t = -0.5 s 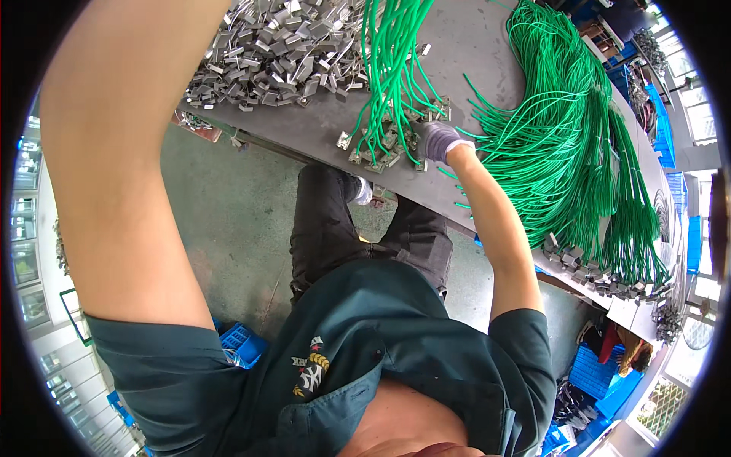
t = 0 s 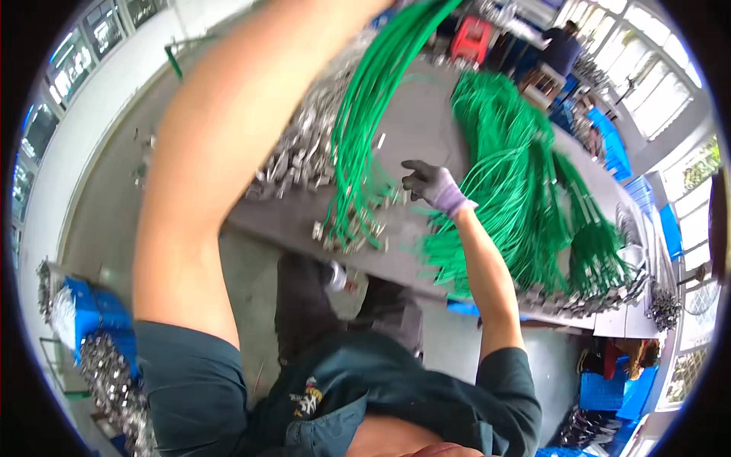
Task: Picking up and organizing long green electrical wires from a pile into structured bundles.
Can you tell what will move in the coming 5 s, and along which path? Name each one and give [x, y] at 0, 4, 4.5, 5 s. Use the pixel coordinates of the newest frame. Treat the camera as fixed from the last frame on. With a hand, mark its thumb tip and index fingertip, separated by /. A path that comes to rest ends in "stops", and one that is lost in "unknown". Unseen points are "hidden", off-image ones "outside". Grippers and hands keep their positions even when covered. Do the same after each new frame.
green wire bundle with metal clips: [368, 91] hidden hidden outside
white plastic tie strip: hidden hidden [591, 234] [644, 166]
right hand: [410, 182]/[406, 161] [573, 268]/[572, 263] [598, 238]/[597, 239] [665, 102]/[660, 90]

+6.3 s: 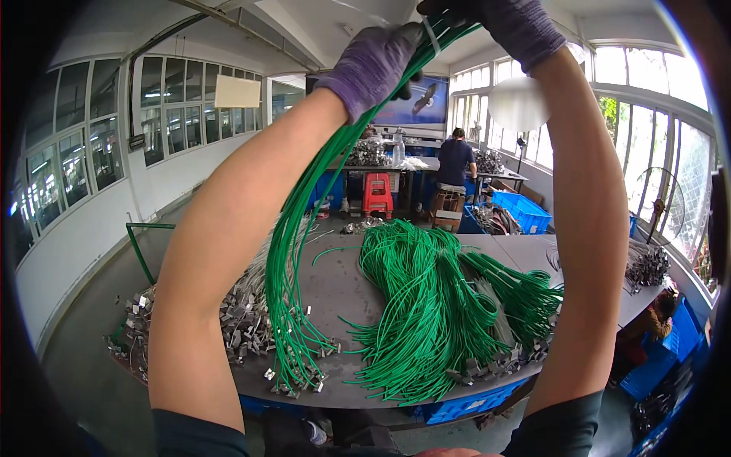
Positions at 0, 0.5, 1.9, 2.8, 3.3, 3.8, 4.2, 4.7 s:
green wire bundle with metal clips: [331, 149] [318, 141] [293, 152] [286, 163] [283, 150] [266, 167] [273, 178] [274, 185]
white plastic tie strip: [431, 37] [415, 33] [384, 42] [377, 39] [376, 39] [353, 49] hidden hidden
left hand: [417, 30]/[409, 60] [389, 12]/[386, 22] [351, 33]/[349, 24] [354, 13]/[349, 12] [315, 18]/[315, 35] outside/[336, 3] [335, 5]/[331, 34] [381, 43]/[363, 39]
right hand: outside outside [387, 35]/[380, 36] [372, 4]/outside [404, 44]/[417, 49] [362, 47]/[365, 53] [379, 56]/[378, 45] [382, 29]/[382, 29]

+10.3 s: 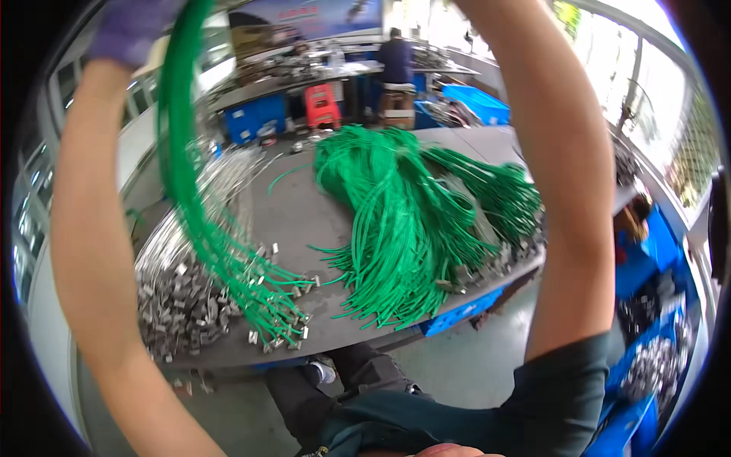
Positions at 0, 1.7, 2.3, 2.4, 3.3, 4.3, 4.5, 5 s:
green wire bundle with metal clips: [179, 91] [230, 241] [288, 316] [280, 312] [284, 307] [346, 309] [349, 300] [411, 221]
white plastic tie strip: hidden hidden hidden hidden [270, 225] [321, 189] [323, 179] [362, 162]

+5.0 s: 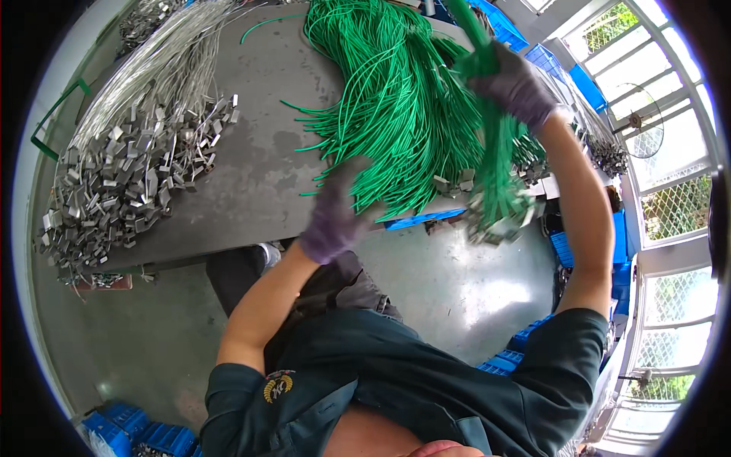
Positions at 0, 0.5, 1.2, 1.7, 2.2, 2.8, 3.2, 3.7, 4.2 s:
green wire bundle with metal clips: [497, 114] [457, 102] [449, 110] stops
white plastic tie strip: [403, 27] [417, 32] [416, 31] [416, 31] hidden hidden hidden hidden hidden
left hand: [385, 204]/[367, 164] [266, 211]/[256, 195] [265, 211]/[256, 200] [264, 210]/[257, 201] [263, 210]/[256, 200] [262, 212]/[255, 203] [264, 205]/[259, 199] stops
right hand: [465, 77]/[474, 57] [458, 96]/[464, 91] [465, 98]/[480, 101] [453, 96]/[463, 103] [452, 109]/[463, 111] [454, 102]/[458, 107] [473, 86]/[484, 90] [417, 101]/[420, 105] [386, 102]/[394, 114]

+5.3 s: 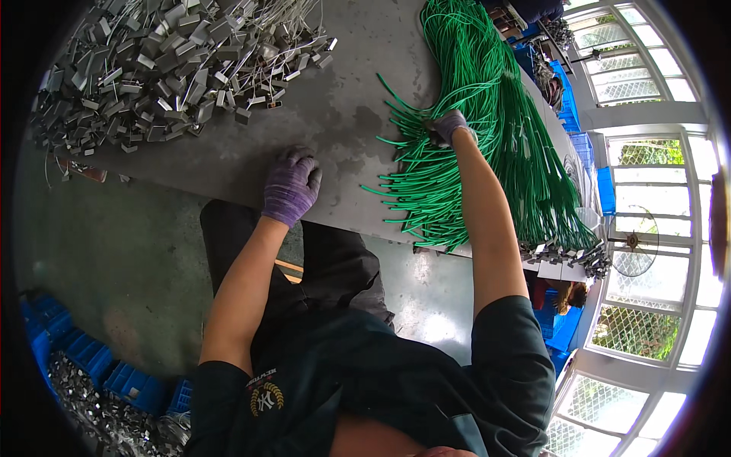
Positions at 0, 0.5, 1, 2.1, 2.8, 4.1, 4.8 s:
small bunch of green wires: [459, 94] [400, 65] [393, 82] [460, 102] [447, 76] [436, 84] [431, 85]
silver wire with metal clip: hidden hidden hidden hidden hidden [257, 56] [268, 83]
left hand: [317, 170]/[313, 165] [321, 172]/[317, 163] [332, 157]/[322, 136] [329, 162]/[320, 134] [328, 168]/[324, 147] [248, 85]/[248, 85] [272, 87]/[277, 94]
right hand: [426, 124]/[431, 132] [399, 97]/[398, 99] [382, 106]/[378, 105] [355, 122]/[357, 115] [350, 118]/[354, 111] [341, 125]/[346, 120] [344, 122]/[350, 120]

